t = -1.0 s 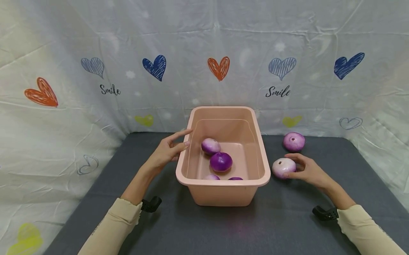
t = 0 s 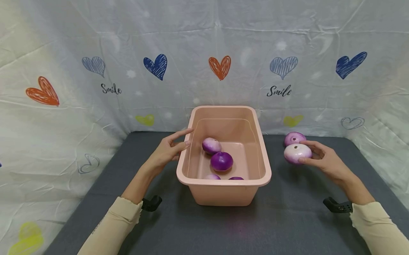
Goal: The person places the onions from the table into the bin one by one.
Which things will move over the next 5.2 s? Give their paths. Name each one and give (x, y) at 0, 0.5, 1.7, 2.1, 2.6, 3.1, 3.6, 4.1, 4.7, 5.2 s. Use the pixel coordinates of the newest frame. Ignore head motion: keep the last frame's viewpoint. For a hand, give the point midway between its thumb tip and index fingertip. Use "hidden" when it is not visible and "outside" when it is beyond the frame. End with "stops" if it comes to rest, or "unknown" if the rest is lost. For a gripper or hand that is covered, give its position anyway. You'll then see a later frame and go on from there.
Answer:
pale purple-white onion: (297, 154) (300, 139) (282, 124) (274, 123) (263, 124) (252, 134) (239, 164) stops
right hand: (283, 150) (286, 135) (269, 121) (262, 120) (250, 121) (246, 122) (254, 123) (272, 131) (290, 139) (294, 141)

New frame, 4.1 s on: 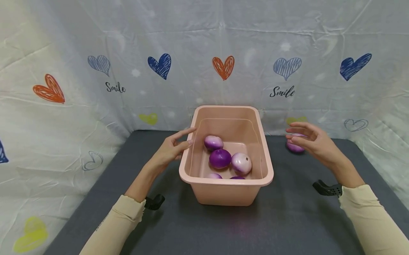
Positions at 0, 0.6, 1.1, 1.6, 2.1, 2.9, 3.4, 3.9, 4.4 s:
pinkish-purple onion: (296, 144) (296, 144) (296, 144) (296, 144) (296, 142) (293, 143) (295, 144) (302, 144) (307, 142)
right hand: (275, 132) (292, 140) (297, 141) (293, 140) (286, 139) (280, 139) (283, 141) (290, 141) (295, 140)

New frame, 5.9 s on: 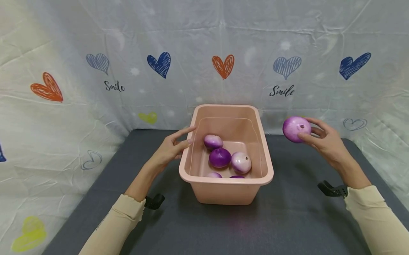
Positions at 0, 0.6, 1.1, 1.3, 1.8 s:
pinkish-purple onion: (297, 130) (279, 122) (266, 122) (261, 121) (225, 168)
right hand: (285, 127) (268, 119) (255, 119) stops

